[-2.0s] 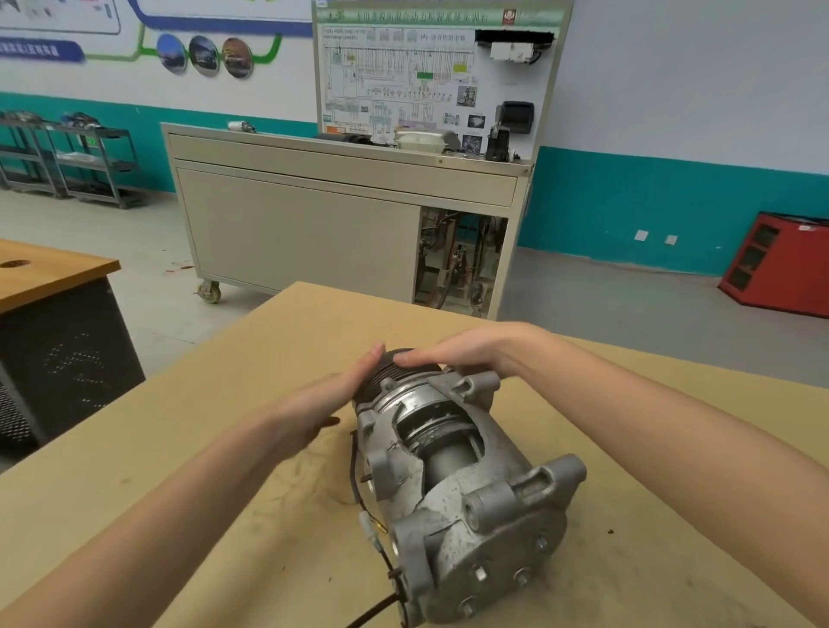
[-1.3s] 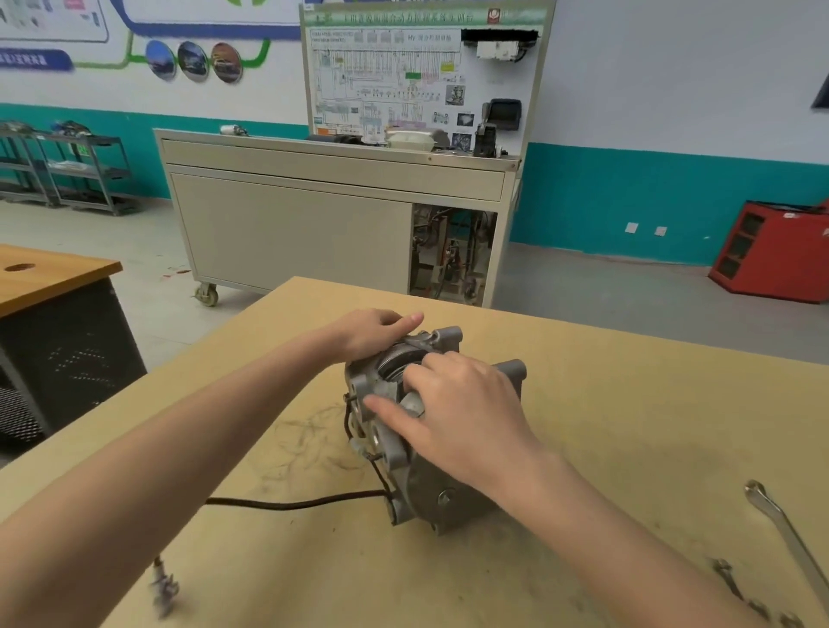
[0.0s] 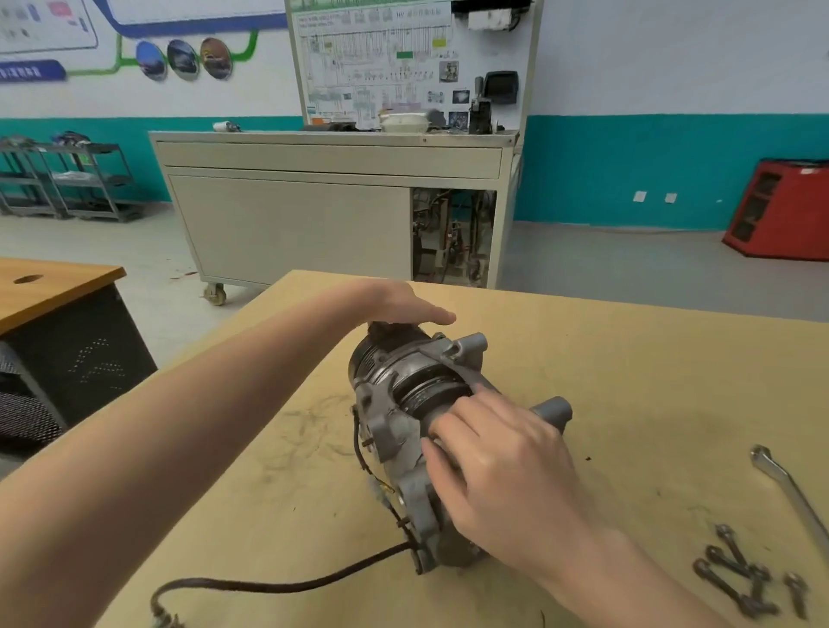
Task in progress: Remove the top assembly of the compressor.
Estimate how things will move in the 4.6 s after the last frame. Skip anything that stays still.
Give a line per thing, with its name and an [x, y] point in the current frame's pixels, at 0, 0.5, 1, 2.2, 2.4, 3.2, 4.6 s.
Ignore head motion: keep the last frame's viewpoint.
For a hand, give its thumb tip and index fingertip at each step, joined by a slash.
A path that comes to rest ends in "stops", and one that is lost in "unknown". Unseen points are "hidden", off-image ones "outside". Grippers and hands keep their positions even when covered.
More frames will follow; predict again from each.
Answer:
grey metal compressor housing: [434, 447] [442, 428] [484, 441] [380, 307] [379, 309] [384, 310] [378, 316]
dark scroll and pulley assembly: [391, 356] [375, 362] [374, 379] [377, 391] [377, 392] [378, 395] [368, 405]
left hand: [458, 317]/[418, 334] [431, 335]/[411, 359] outside/[551, 356] [328, 287]/[348, 215] [336, 289]/[353, 222] [374, 279]/[352, 220] [343, 236]/[351, 221]
right hand: [431, 428]/[440, 441] [425, 411]/[506, 317] [467, 407]/[524, 293] [412, 277]/[457, 209] [385, 302]/[437, 211] [445, 243]/[437, 222] [425, 235]/[423, 242]

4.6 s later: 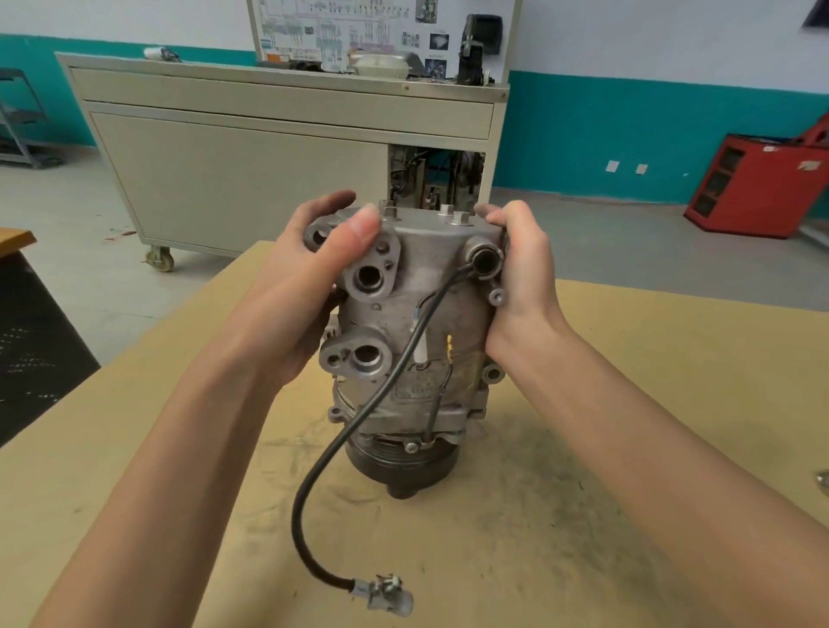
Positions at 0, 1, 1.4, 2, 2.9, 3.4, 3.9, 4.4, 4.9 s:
grey metal compressor housing: [408, 330] [611, 530] [635, 611] [634, 601] [580, 560] [587, 566] [595, 583] [604, 605] [619, 498]
dark scroll and pulley assembly: [402, 460] [408, 447] [446, 475] [475, 506] [475, 473] [476, 461] [474, 446] [475, 452] [446, 476]
left hand: [373, 219]/[367, 190] [752, 352]/[697, 220] outside/[818, 361] [629, 351]/[565, 290] [486, 330]/[461, 337] [505, 349]/[468, 323] [491, 432]/[454, 340] [495, 436]/[460, 330] [511, 363]/[454, 289]
right hand: [476, 215]/[464, 223] [702, 312]/[619, 208] unknown

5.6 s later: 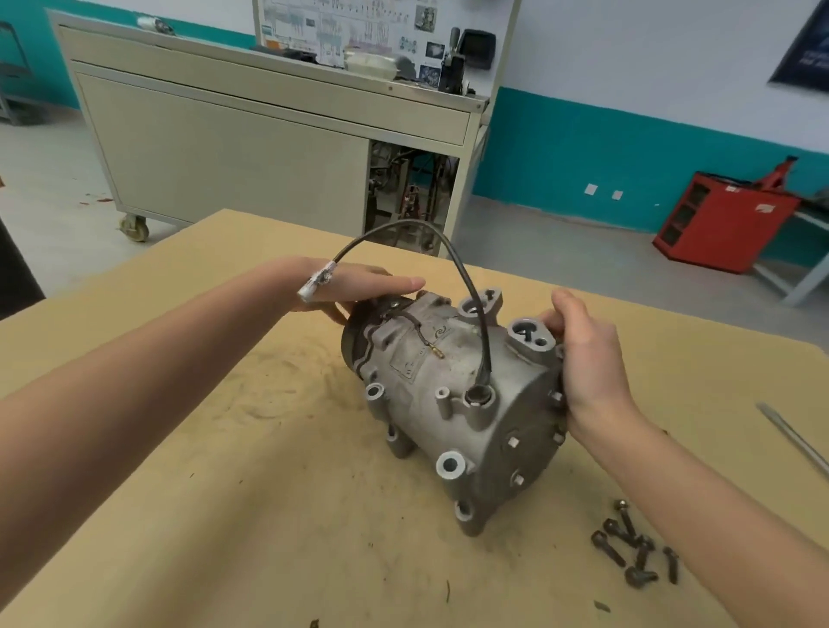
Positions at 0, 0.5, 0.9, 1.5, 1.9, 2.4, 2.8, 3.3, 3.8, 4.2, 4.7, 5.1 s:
grey metal compressor housing: [466, 395] [454, 430] [457, 428] [447, 428] [446, 424] [464, 424] [474, 423] [476, 426] [478, 389] [477, 384] [480, 381] [481, 393]
dark scroll and pulley assembly: [369, 334] [439, 316] [440, 314] [380, 331] [368, 349] [362, 367] [368, 359] [362, 368] [354, 411] [355, 416] [383, 392] [382, 397]
left hand: [433, 284]/[404, 304] [423, 316]/[412, 294] [443, 313]/[441, 293] [414, 330]/[384, 254] [414, 327]/[447, 294] [417, 334]/[446, 312] [411, 352]/[447, 285] [414, 382]/[466, 330] [419, 391]/[420, 324] [422, 390]/[419, 330] [422, 444]/[436, 304] [413, 444]/[423, 317]
right hand: [549, 288]/[514, 331] [594, 384]/[606, 318] [693, 463]/[643, 461] [418, 454]/[432, 446] [436, 441]/[462, 467] [471, 429]/[492, 475] [494, 444]/[508, 423] [497, 453]/[494, 354] [512, 416]/[498, 305] [523, 428]/[501, 314] [515, 418]/[512, 302] [523, 414]/[509, 304]

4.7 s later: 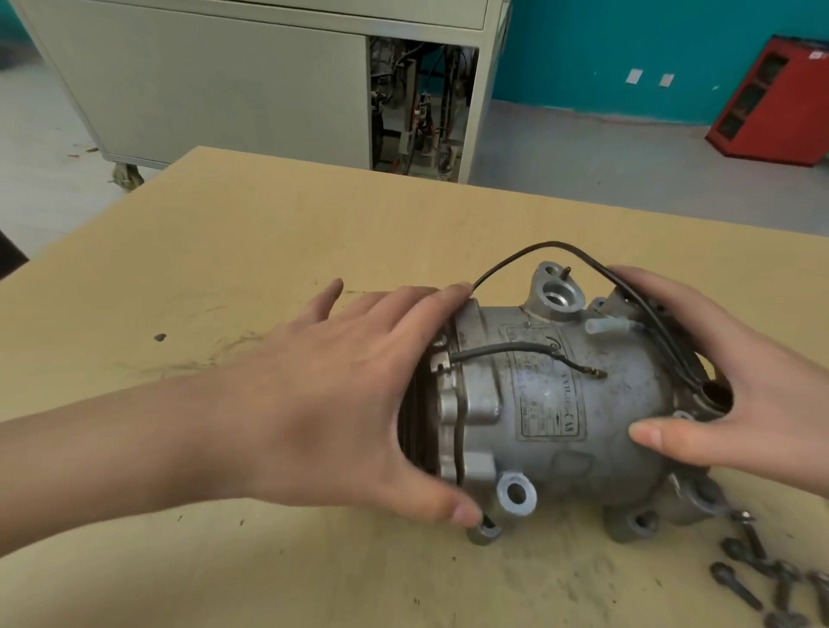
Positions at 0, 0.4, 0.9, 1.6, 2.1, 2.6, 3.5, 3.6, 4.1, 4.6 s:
grey metal compressor housing: [570, 401] [569, 414] [538, 334] [529, 377] [508, 394] [498, 381] [476, 317] [486, 284] [526, 306] [479, 332]
dark scroll and pulley assembly: [417, 421] [416, 423] [381, 375] [356, 332] [343, 297] [363, 340] [318, 336] [337, 315] [387, 290] [366, 282]
left hand: [490, 529]/[488, 275] [470, 502]/[464, 288] [460, 384]/[454, 233] [511, 533]/[611, 349] [430, 472]/[490, 281] [417, 428]/[433, 237] [392, 284]/[410, 213] [389, 246]/[399, 195] [453, 225]/[459, 191] [415, 216]/[440, 191]
right hand: [630, 458]/[608, 260] [642, 450]/[611, 268] [566, 303]/[546, 190] [567, 410]/[625, 246] [548, 511]/[616, 326] [526, 490]/[628, 313] [532, 326]/[564, 183] [535, 234]/[554, 170] [637, 180]/[602, 123] [523, 317]/[543, 297]

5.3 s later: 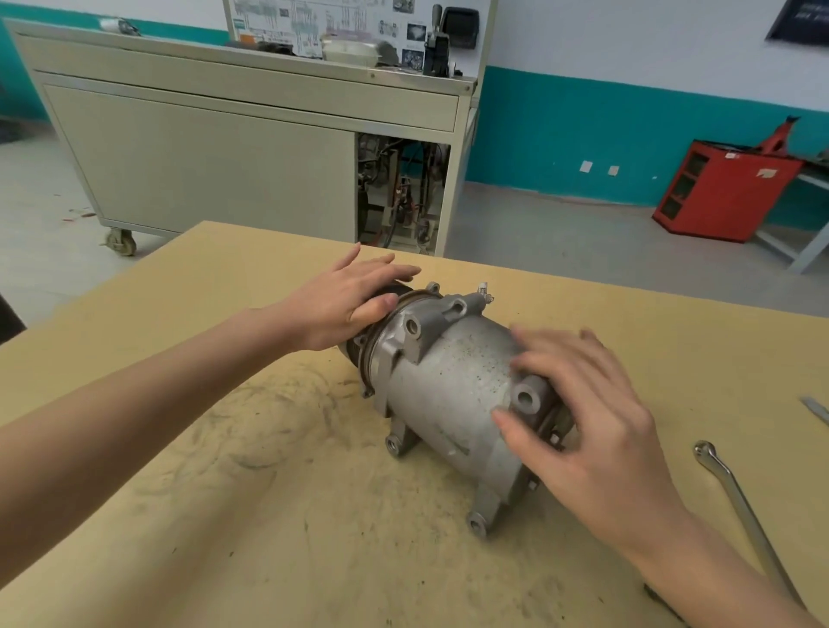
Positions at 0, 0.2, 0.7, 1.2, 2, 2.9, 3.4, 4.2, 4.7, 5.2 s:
grey metal compressor housing: [460, 388] [473, 391] [457, 388] [464, 395] [415, 275] [365, 234] [322, 294] [273, 333] [370, 392] [464, 448]
dark scroll and pulley assembly: [369, 334] [380, 323] [360, 334] [347, 355] [337, 331] [351, 330] [310, 435] [257, 510] [263, 413] [263, 413]
left hand: [397, 289]/[417, 267] [419, 327]/[434, 267] [425, 288]/[417, 292] [383, 281]/[377, 289] [296, 249]/[313, 263] [361, 229]/[348, 203] [297, 313]/[283, 257] [189, 286]/[208, 265] unknown
right hand: [488, 411]/[503, 361] [481, 465]/[571, 307] [470, 443]/[533, 347] [462, 485]/[576, 352] [372, 244]/[413, 148] [408, 156]/[368, 179] [390, 198]/[333, 217] [291, 210]/[278, 222] unknown

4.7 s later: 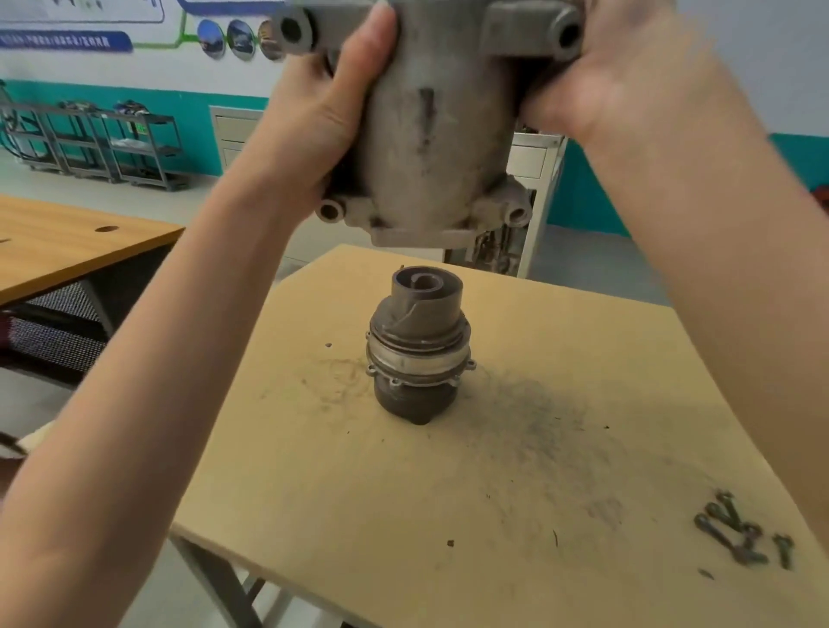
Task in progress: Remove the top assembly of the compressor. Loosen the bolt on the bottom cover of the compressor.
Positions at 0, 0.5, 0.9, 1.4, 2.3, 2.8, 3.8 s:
grey metal compressor housing: [481, 345] [546, 393] [603, 435] [590, 441] stops
silver box-end wrench: [800, 485] [800, 485] [800, 485] [800, 485] [741, 294] [637, 309] [613, 312]

